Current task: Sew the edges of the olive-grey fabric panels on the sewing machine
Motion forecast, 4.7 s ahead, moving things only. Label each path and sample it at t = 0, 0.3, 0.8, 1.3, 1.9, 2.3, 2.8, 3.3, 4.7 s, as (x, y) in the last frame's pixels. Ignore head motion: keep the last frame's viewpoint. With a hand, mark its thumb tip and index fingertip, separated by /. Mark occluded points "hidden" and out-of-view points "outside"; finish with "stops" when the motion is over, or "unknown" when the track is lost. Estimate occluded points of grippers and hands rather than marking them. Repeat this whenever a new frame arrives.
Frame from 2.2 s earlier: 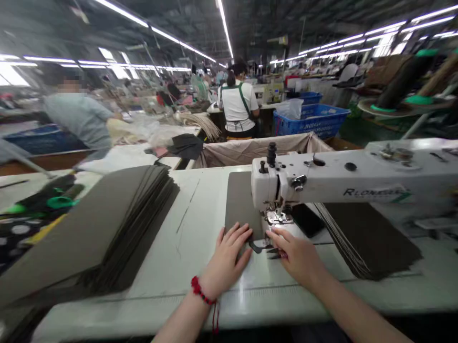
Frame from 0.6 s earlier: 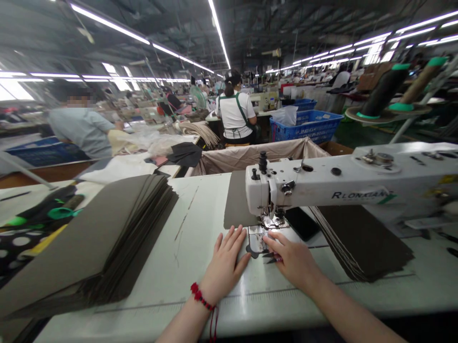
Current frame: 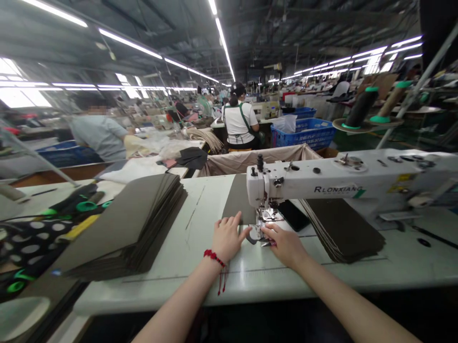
olive-grey fabric panel: (238, 200) (222, 241) (228, 271) (230, 270) (230, 271) (230, 272) (235, 274) (258, 332) (128, 213)
small thread snips: (268, 243) (279, 246) (300, 312) (304, 299) (304, 299) (301, 294) (301, 286) (337, 268) (308, 282)
left hand: (249, 229)/(241, 214) (230, 252)/(228, 235) (213, 308)/(236, 274) (211, 307)/(236, 273) (210, 305)/(236, 274) (210, 305)/(235, 274) (222, 303)/(240, 281) (194, 297)/(192, 297) (138, 242)/(144, 225)
right hand: (273, 242)/(261, 229) (285, 251)/(273, 239) (293, 312)/(303, 328) (298, 300)/(306, 318) (298, 302)/(304, 320) (298, 299)/(303, 313) (294, 290)/(286, 274) (321, 278)/(324, 287) (297, 284)/(293, 289)

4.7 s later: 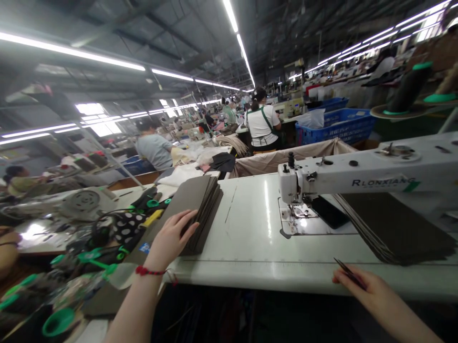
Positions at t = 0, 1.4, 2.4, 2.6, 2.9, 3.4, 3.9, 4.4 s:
olive-grey fabric panel: (397, 222) (299, 283) (284, 261) (284, 260) (284, 258) (285, 252) (280, 234) (278, 217)
small thread snips: (351, 274) hidden (301, 236) stops
left hand: (198, 224)/(200, 212) (301, 273)/(308, 250) (281, 240)/(286, 224) stops

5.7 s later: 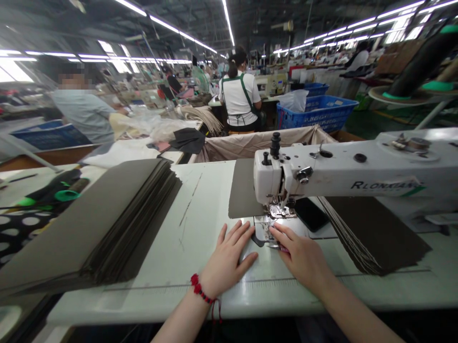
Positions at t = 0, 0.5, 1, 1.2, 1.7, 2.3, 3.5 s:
olive-grey fabric panel: (245, 187) (245, 187) (245, 187) (245, 187) (240, 202) (212, 278) (238, 279)
small thread snips: (278, 246) (278, 245) (278, 245) (279, 245) (279, 243) (329, 338) (324, 311)
right hand: (284, 247)/(271, 229) (284, 247)/(270, 229) (285, 247)/(271, 230) (285, 247)/(272, 230) (285, 249)/(273, 232) (321, 337)/(308, 325) (323, 317)/(325, 329)

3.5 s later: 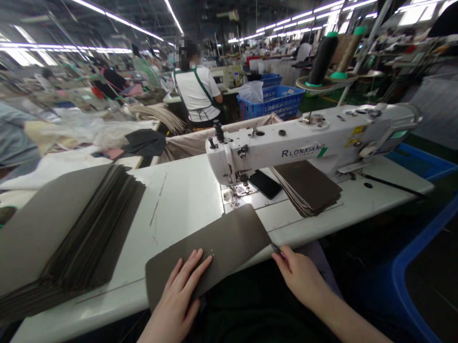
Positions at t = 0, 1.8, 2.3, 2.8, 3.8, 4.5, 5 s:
olive-grey fabric panel: (211, 252) outside (39, 232) (34, 231) stops
olive-grey fabric panel: (308, 184) (308, 184) (308, 184) (283, 200) (218, 241) (225, 245) (223, 240)
small thread snips: (278, 252) (284, 224) hidden hidden (243, 216) stops
left hand: (189, 292)/(209, 261) outside (20, 296)/(18, 279) (194, 283)/(200, 283) (218, 235)/(221, 216) (221, 227)/(226, 211) (221, 226)/(224, 208)
right hand: (277, 255)/(280, 263) (276, 226)/(268, 218) unknown

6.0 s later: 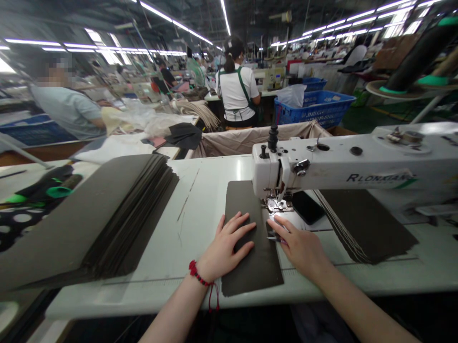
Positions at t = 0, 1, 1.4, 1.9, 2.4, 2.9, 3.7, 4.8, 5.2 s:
olive-grey fabric panel: (249, 229) (243, 190) (241, 182) (241, 182) (241, 182) (241, 182) (237, 280) (258, 289) (260, 290)
small thread snips: (276, 236) (278, 238) (278, 239) (277, 238) (277, 238) (278, 236) (319, 236) (327, 310) (341, 314)
right hand: (285, 238)/(270, 222) (286, 238)/(270, 221) (286, 238)/(270, 220) (285, 238)/(270, 221) (285, 238)/(270, 221) (284, 238)/(271, 222) (315, 234)/(303, 229) (332, 322)/(329, 325) (330, 316)/(327, 298)

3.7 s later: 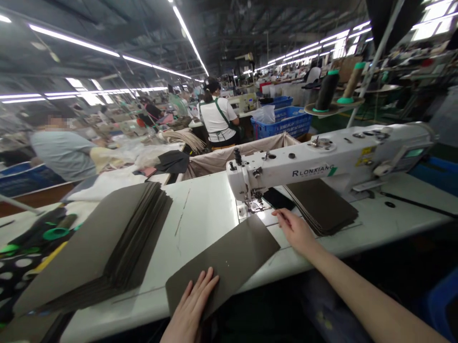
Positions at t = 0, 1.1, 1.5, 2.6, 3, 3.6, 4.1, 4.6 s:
olive-grey fabric panel: (225, 264) (238, 261) (239, 260) (249, 313) (253, 297) (252, 258) (255, 289) outside
small thread snips: (284, 220) (299, 276) (308, 275) (320, 238) (319, 234) (349, 279) (342, 312) (372, 318)
left hand: (199, 311)/(217, 278) (283, 275)/(288, 275) (262, 299)/(263, 300) (186, 278)/(188, 278) (192, 273)/(196, 272) (190, 304)/(198, 306) (241, 318)/(246, 297) outside
right hand: (280, 219)/(273, 218) (302, 283)/(301, 286) (300, 278)/(298, 267) (305, 242)/(310, 255) (305, 238)/(309, 248) (333, 283)/(325, 264) (326, 312)/(315, 292) (343, 318)/(344, 291)

